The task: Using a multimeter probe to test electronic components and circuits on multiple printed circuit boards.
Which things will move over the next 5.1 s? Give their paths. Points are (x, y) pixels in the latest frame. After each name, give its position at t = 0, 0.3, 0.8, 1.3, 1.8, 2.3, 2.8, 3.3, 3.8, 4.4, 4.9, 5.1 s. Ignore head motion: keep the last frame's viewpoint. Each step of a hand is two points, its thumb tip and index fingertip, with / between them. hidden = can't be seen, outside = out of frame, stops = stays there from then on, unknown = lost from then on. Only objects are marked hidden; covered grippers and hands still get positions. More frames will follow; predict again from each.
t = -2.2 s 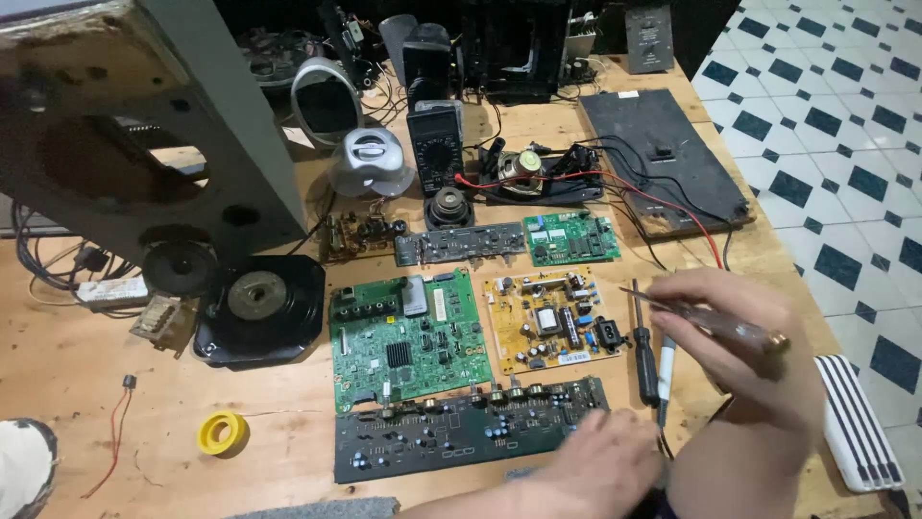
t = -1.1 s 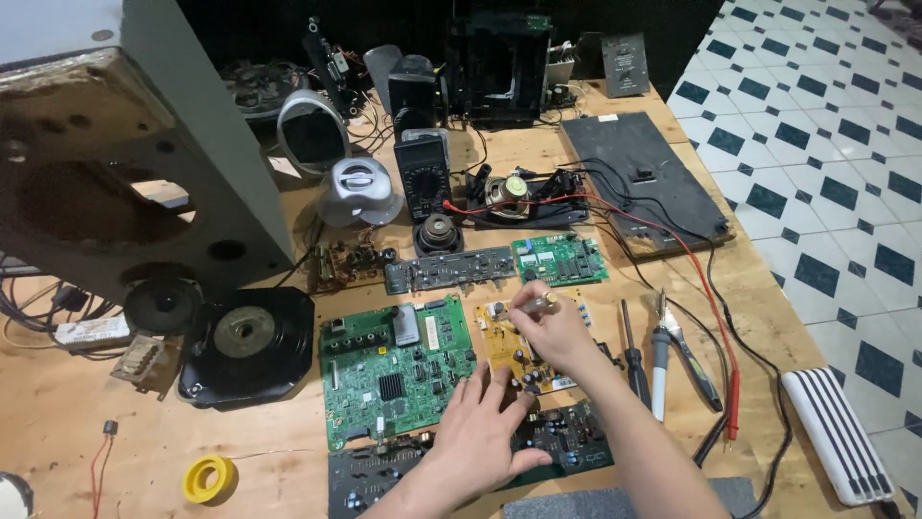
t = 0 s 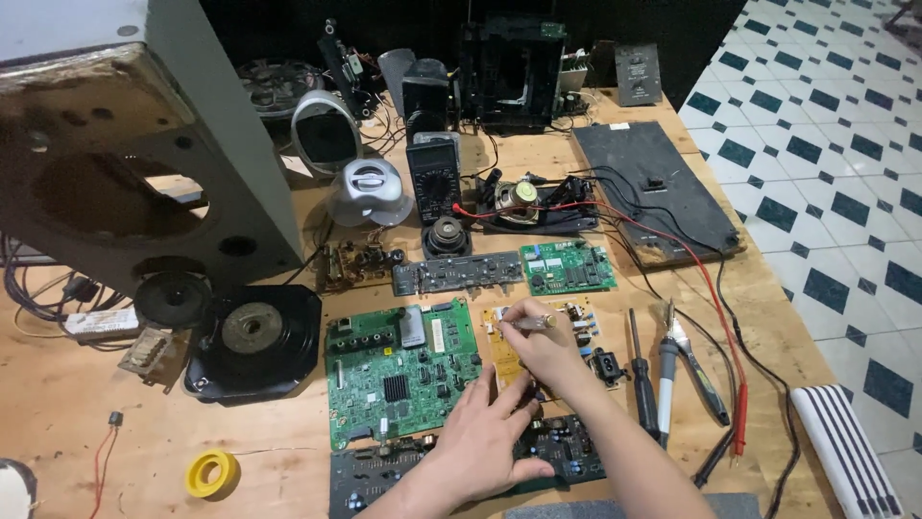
right hand: (504, 324)/(507, 327) (507, 326)/(507, 331) (502, 327)/(509, 327) (513, 322)/(518, 331) (510, 327)/(511, 334) (507, 333)/(509, 335) (514, 329)/(519, 333) (514, 326)/(522, 330) (516, 321)/(527, 334) (516, 324)/(524, 339) (509, 330)/(514, 331) (521, 332)/(517, 344)

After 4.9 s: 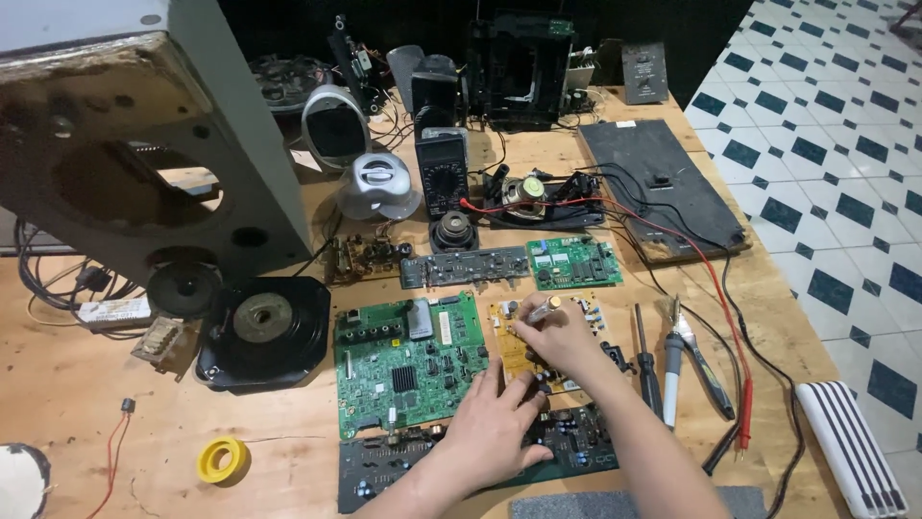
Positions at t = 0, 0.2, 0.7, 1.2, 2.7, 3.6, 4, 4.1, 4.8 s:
clear tester screwdriver with brass cap: (539, 313) (539, 314) (539, 313) (538, 312) (533, 331) (531, 332) (529, 332) (525, 336) (559, 311)
right hand: (515, 323)/(520, 325) (527, 325)/(522, 337) (520, 321)/(522, 324) (523, 320)/(527, 335) (513, 347)/(511, 345) (515, 351)/(513, 348) (514, 351)/(515, 349) (507, 355)/(510, 354) (536, 323)/(538, 324)

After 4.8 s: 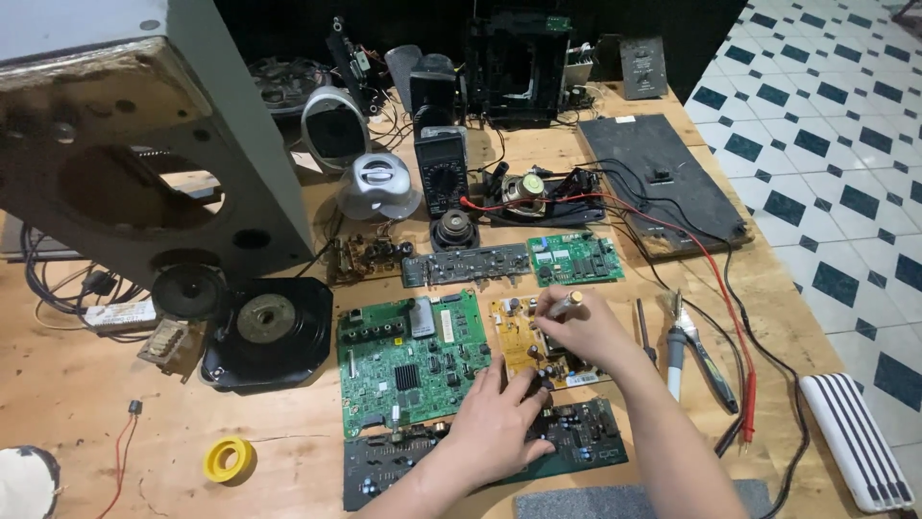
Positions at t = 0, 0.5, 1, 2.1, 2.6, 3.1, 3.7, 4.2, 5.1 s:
clear tester screwdriver with brass cap: (559, 307) (562, 307) (563, 300) (563, 296) (567, 295) (564, 293) (568, 292) (567, 293) (584, 298)
right hand: (536, 320)/(538, 321) (542, 319)/(543, 320) (540, 313)/(540, 313) (547, 305)/(548, 320) (547, 305)/(547, 308) (547, 305)/(545, 313) (551, 301)/(552, 311) (547, 299)/(551, 310) (562, 310)/(560, 312)

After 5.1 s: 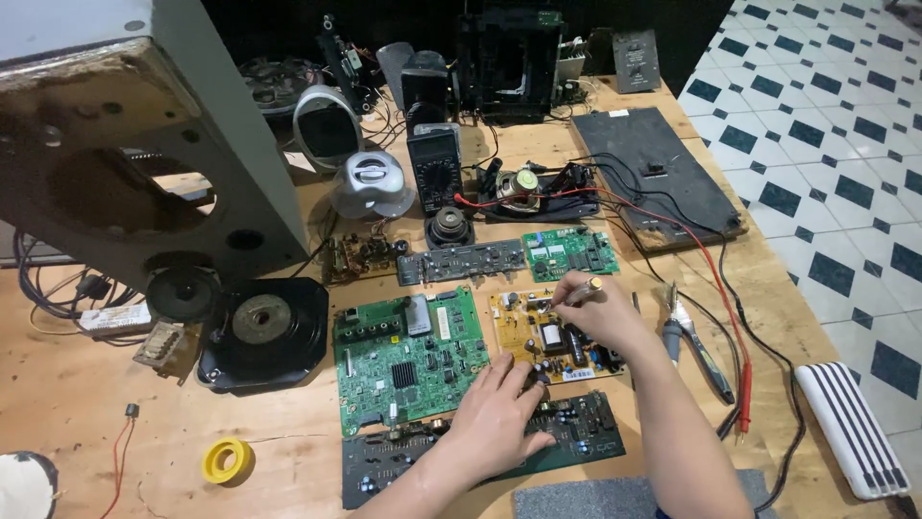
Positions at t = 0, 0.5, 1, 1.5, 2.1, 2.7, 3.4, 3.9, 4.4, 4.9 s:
right hand: (558, 306)/(556, 308) (557, 301)/(561, 302) (560, 303)/(558, 304) (565, 291)/(567, 295) (565, 288)/(564, 297) (568, 289)/(569, 299) (569, 289)/(574, 294) (567, 296)/(568, 302) (565, 300)/(566, 310) (571, 308)/(572, 310)

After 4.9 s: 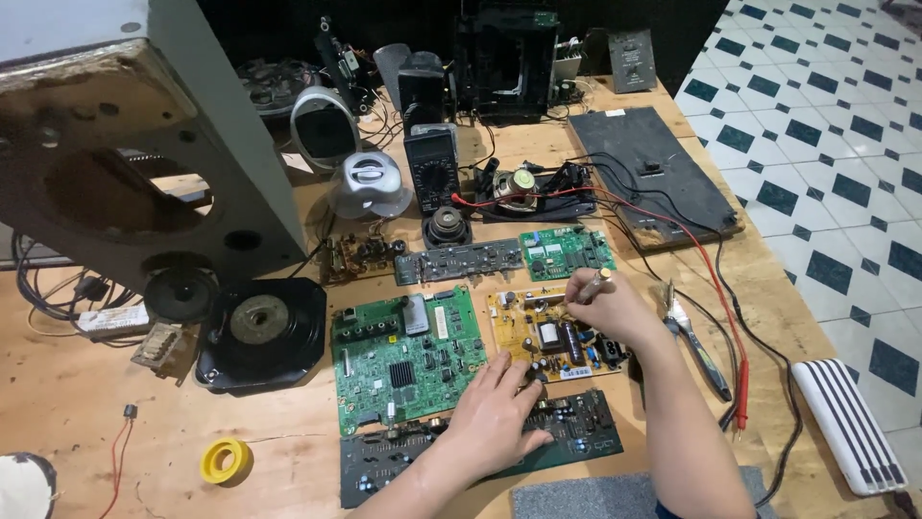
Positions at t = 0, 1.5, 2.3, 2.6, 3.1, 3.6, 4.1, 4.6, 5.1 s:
clear tester screwdriver with brass cap: (589, 288) (604, 269) (613, 274) (613, 273) (616, 279) (626, 267) (632, 266) (623, 271) (619, 274)
right hand: (568, 307)/(569, 309) (585, 281)/(583, 288) (594, 288)/(590, 282) (597, 290)/(593, 284) (604, 293)/(597, 302) (606, 283)/(609, 287) (612, 282)/(623, 302) (605, 289)/(604, 292) (607, 293)/(604, 297)

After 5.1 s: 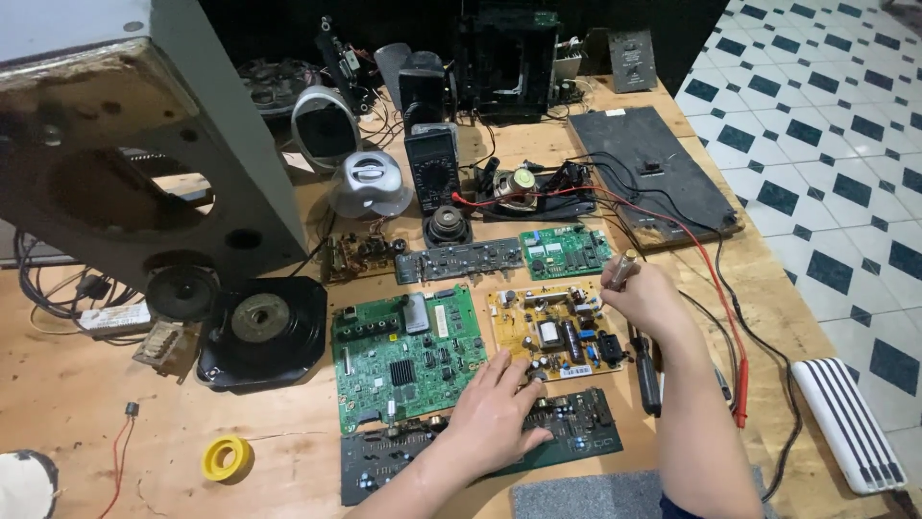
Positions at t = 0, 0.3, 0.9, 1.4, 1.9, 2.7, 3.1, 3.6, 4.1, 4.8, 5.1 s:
clear tester screwdriver with brass cap: (619, 272) (615, 274) (618, 273) (624, 278) (608, 289) (605, 282) (609, 279) (607, 282) (597, 287) (577, 290) (573, 291)
right hand: (607, 292)/(605, 296) (600, 292)/(600, 298) (605, 297)/(610, 301) (596, 302)/(605, 304) (593, 313)/(596, 311) (585, 300)/(589, 302) (593, 299)/(595, 301) (588, 302)/(594, 306) (577, 311)/(588, 313) (561, 313)/(572, 326) (557, 316)/(563, 319)

